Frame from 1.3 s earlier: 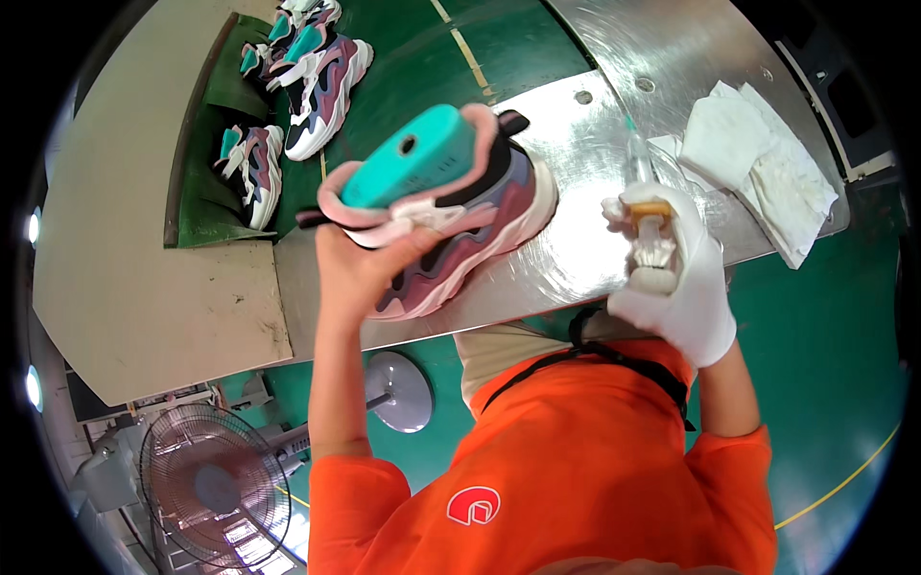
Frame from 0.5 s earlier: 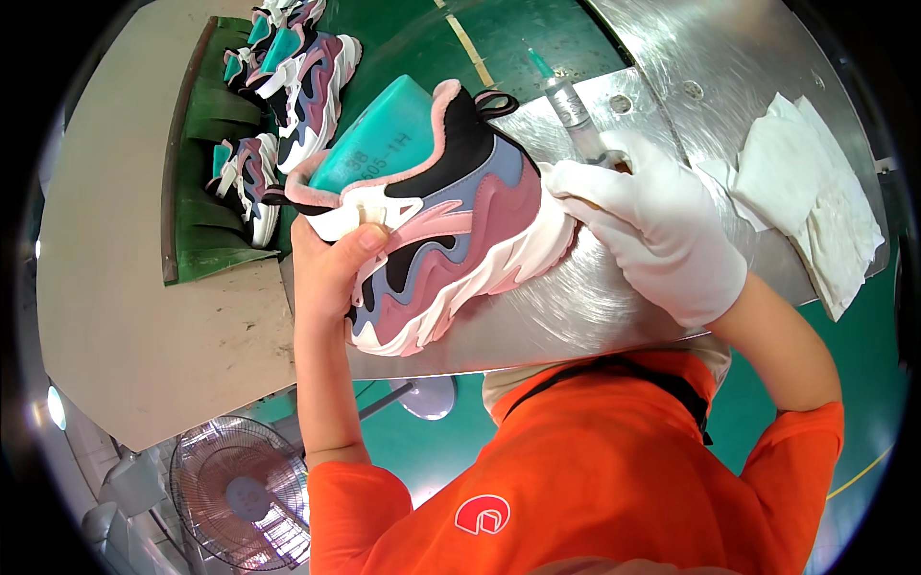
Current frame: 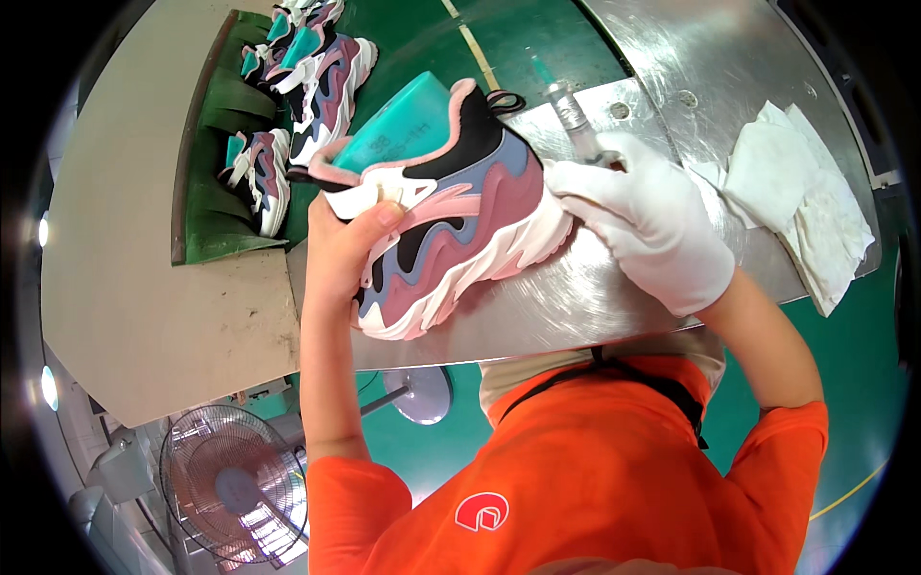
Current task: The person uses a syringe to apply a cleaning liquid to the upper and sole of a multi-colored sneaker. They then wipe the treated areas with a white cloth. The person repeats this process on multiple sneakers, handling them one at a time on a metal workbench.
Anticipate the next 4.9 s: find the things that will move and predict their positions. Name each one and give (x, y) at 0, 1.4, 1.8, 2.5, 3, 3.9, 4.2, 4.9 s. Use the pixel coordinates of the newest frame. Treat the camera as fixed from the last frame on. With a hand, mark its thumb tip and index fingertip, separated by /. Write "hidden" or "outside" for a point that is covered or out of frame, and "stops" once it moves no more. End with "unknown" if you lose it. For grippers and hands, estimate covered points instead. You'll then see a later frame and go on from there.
multi-colored sneaker with teal last: (432, 223) (459, 214) (463, 224) (440, 273) (524, 285) (528, 290) (534, 292) (535, 281)
syringe with green tip: (576, 125) (552, 127) (640, 65) (794, 199) (725, 190) (689, 171) (678, 164) (698, 189)
left hand: (395, 203)/(379, 157) (419, 195)/(395, 149) (428, 229)/(384, 164) (415, 367)/(394, 367) (490, 343)/(500, 318) (501, 342)/(506, 323) (505, 346)/(515, 319) (514, 334)/(519, 308)
right hand: (585, 200)/(566, 179) (557, 213)/(538, 152) (613, 101)/(611, 76) (723, 267)/(777, 186) (716, 287)/(689, 221) (699, 259)/(656, 236) (695, 247)/(654, 224) (705, 270)/(668, 230)

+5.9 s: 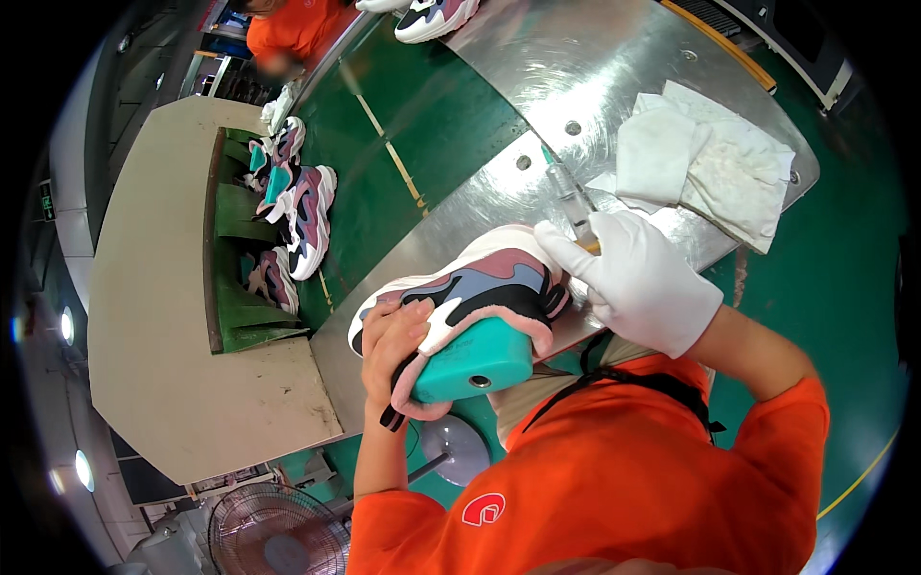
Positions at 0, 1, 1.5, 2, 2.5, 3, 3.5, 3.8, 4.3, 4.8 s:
multi-colored sneaker with teal last: (463, 309) (353, 192) stops
syringe with green tip: (571, 201) (711, 194) (726, 219) (695, 147) (686, 137) (680, 125) (601, 233) (450, 130) (513, 91) (528, 223)
multi-colored sneaker with teal last: (381, 4) (381, 4) outside (473, 48) (406, 308) (442, 328) (447, 362) (449, 356) (434, 355) (445, 357)
multi-colored sneaker with teal last: (436, 17) (436, 17) (482, 8) (543, 69) (556, 65) stops
left hand: (440, 357)/(421, 326) (320, 96)/(289, 93) outside (500, 63)/(465, 46) (420, 304)/(385, 298) (418, 313)/(360, 238) (428, 416)/(417, 403) (426, 419)/(425, 398) (413, 411)/(412, 387) (421, 410)/(419, 400)
right hand: (599, 285)/(545, 237) (651, 286)/(695, 200) (682, 288)/(706, 219) (656, 191)/(686, 136) (636, 179)/(674, 124) (638, 163)/(661, 114) (601, 261)/(625, 225) (507, 259)/(487, 126) (552, 135)/(500, 82) (542, 267)/(551, 211)

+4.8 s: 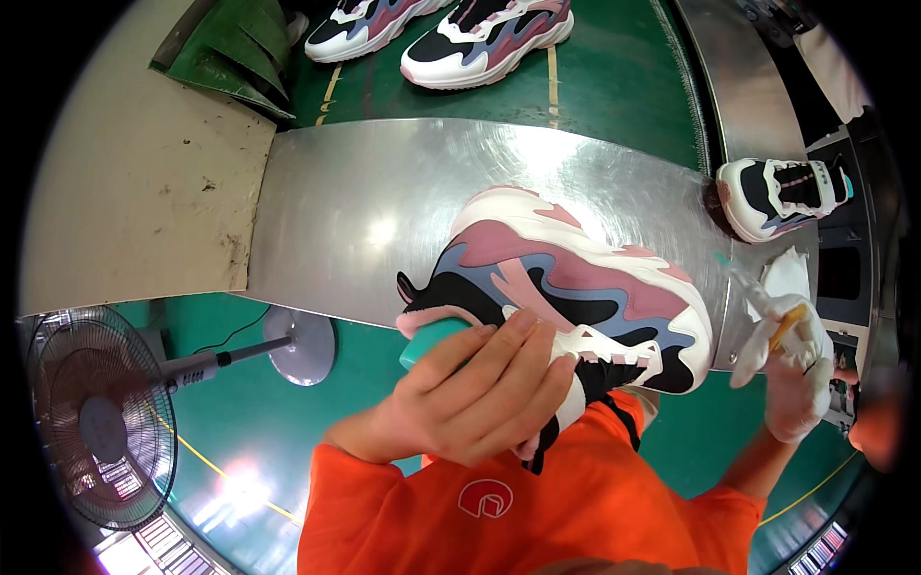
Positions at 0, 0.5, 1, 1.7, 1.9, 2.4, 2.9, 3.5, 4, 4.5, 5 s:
syringe with green tip: (766, 306) (625, 253) (618, 253) (657, 270) (670, 279) (683, 287) (707, 309) (732, 329) (739, 338) (750, 355) (753, 367)
multi-colored sneaker with teal last: (554, 309) (529, 293) (527, 292) (534, 296) (531, 295) (539, 295) (558, 307) (571, 313) (577, 315) (589, 318) (596, 313)
left hand: (531, 372)/(553, 363) (565, 429)/(567, 349) (561, 393)/(564, 353) (561, 410)/(564, 354) (555, 389)/(562, 355) (542, 363)/(552, 355) (541, 394)/(541, 354) (516, 358)/(536, 345) (530, 373)/(538, 350) (565, 388)/(543, 364) (566, 384)/(558, 358)
right hand: (796, 365)/(763, 303) (801, 349)/(660, 268) (713, 299)/(652, 224) (709, 287)/(682, 255) (727, 285)/(697, 270) (751, 288)/(727, 290) (765, 330)/(734, 305) (794, 364)/(749, 316) (803, 387)/(746, 345) (798, 426)/(736, 355) (793, 435)/(737, 362)

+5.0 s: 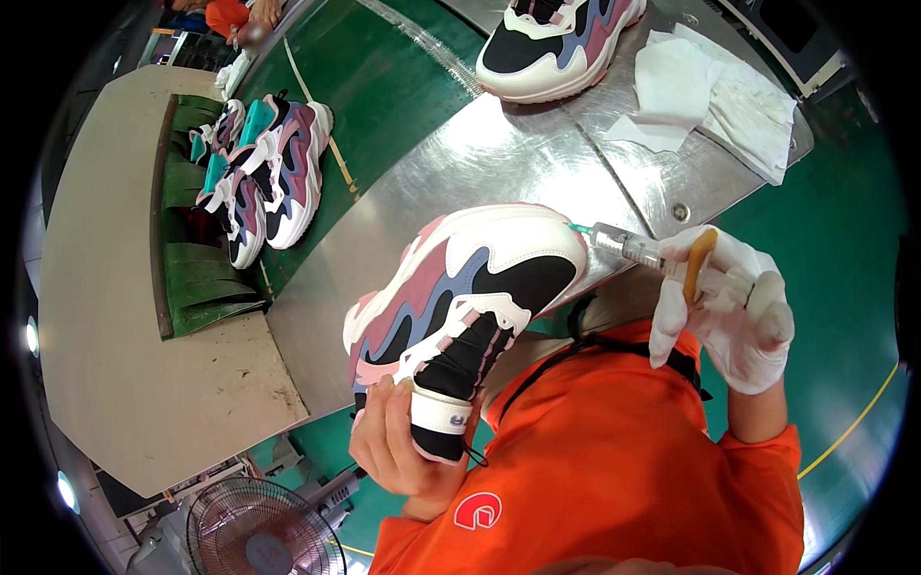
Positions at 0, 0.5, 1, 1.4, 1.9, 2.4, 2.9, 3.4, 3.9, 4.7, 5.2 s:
syringe with green tip: (648, 253) (634, 272) (618, 261) (608, 261) (599, 252) (598, 251) (693, 197) (734, 173) (615, 131) (476, 55) (470, 113)
multi-colored sneaker with teal last: (453, 316) (450, 315) (453, 275) (444, 255) (432, 241) (430, 241) (448, 246) (420, 266) (405, 302) (384, 255) (420, 251)
left hand: (474, 386)/(401, 383) (475, 383)/(400, 377) (440, 341)/(368, 309) (418, 308)/(358, 266) (384, 273)/(350, 246) (370, 271)/(339, 234) (404, 332)/(373, 245) (531, 225)/(530, 182) (319, 267)/(286, 171) (299, 194)/(297, 107) (280, 211)/(290, 148)
right hand: (785, 319)/(654, 249) (719, 377)/(647, 266) (633, 425)/(622, 295) (616, 416)/(650, 361) (607, 409)/(621, 344) (599, 398)/(601, 298) (667, 341)/(692, 224) (720, 232)/(717, 162) (862, 299)/(692, 149) (651, 12)/(521, 18) (599, 83)/(525, 67)

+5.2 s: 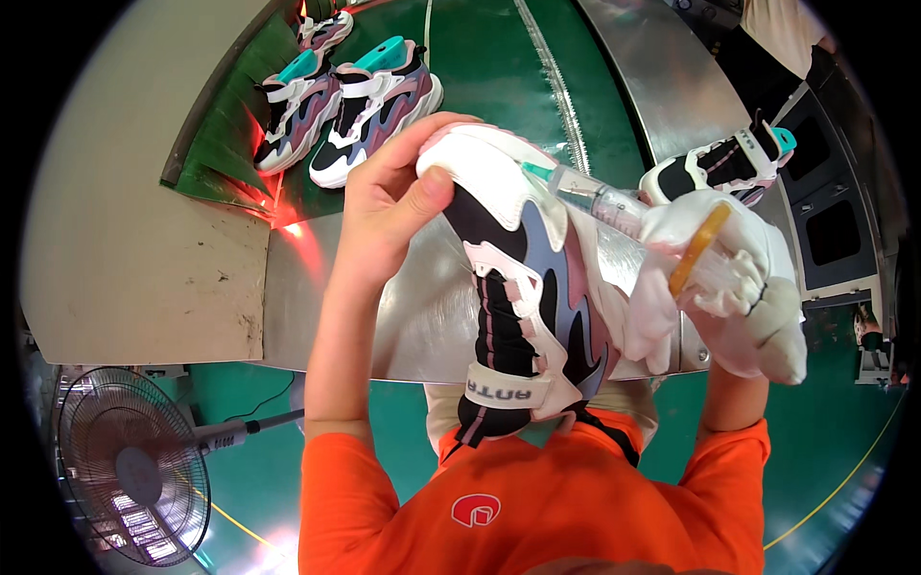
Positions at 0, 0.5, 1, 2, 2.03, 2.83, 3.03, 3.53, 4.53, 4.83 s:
syringe with green tip: (626, 214) (607, 249) (648, 311) (689, 354) (691, 353) (687, 344) (688, 335) (672, 335) (677, 339) (686, 344)
multi-colored sneaker with teal last: (530, 287) (511, 286) (525, 313) (523, 306) (522, 304) (488, 277) (467, 274) (466, 311) (504, 325) (522, 333)
left hand: (449, 173)/(466, 120) (411, 179)/(432, 153) (407, 186)/(435, 170) (405, 182)/(431, 180) (405, 181)/(431, 181) (396, 196)/(426, 205) (380, 218)/(389, 217) (397, 361)/(409, 352) (457, 416)/(467, 408) (494, 444)/(487, 425)
right hand: (721, 262)/(678, 212) (709, 316)/(621, 263) (749, 357)/(678, 301) (766, 423)/(698, 362) (770, 424)/(698, 364) (715, 401)/(685, 349) (737, 409)/(678, 346) (700, 432)/(679, 369) (686, 430)/(669, 352) (715, 407)/(660, 347)

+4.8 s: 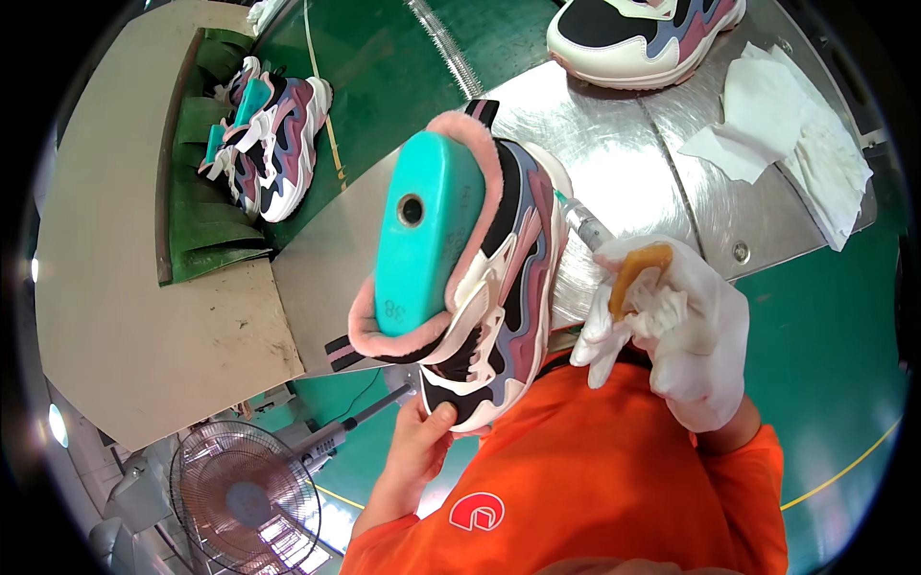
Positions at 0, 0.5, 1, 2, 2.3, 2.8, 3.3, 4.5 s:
syringe with green tip: (600, 240) (597, 256) (598, 257) (781, 180) (775, 162) (781, 172) (405, 248) (460, 266)
multi-colored sneaker with teal last: (468, 273) (504, 277) (476, 282) outside stops
multi-colored sneaker with teal last: (643, 36) (643, 36) (643, 36) (643, 36) outside (426, 269) (440, 303) (478, 300)
left hand: (445, 404)/(467, 378) (523, 424)/(529, 375) (495, 422)/(536, 389) outside outside (412, 341)/(409, 328) (431, 381)/(435, 365) (446, 376)/(443, 374)
right hand: (650, 358)/(593, 250) (628, 385)/(605, 263) (666, 411)/(635, 262) (708, 228)/(767, 172) (716, 214)/(765, 151) (814, 285)/(784, 181) (372, 253)/(453, 231) (424, 333)/(518, 240)

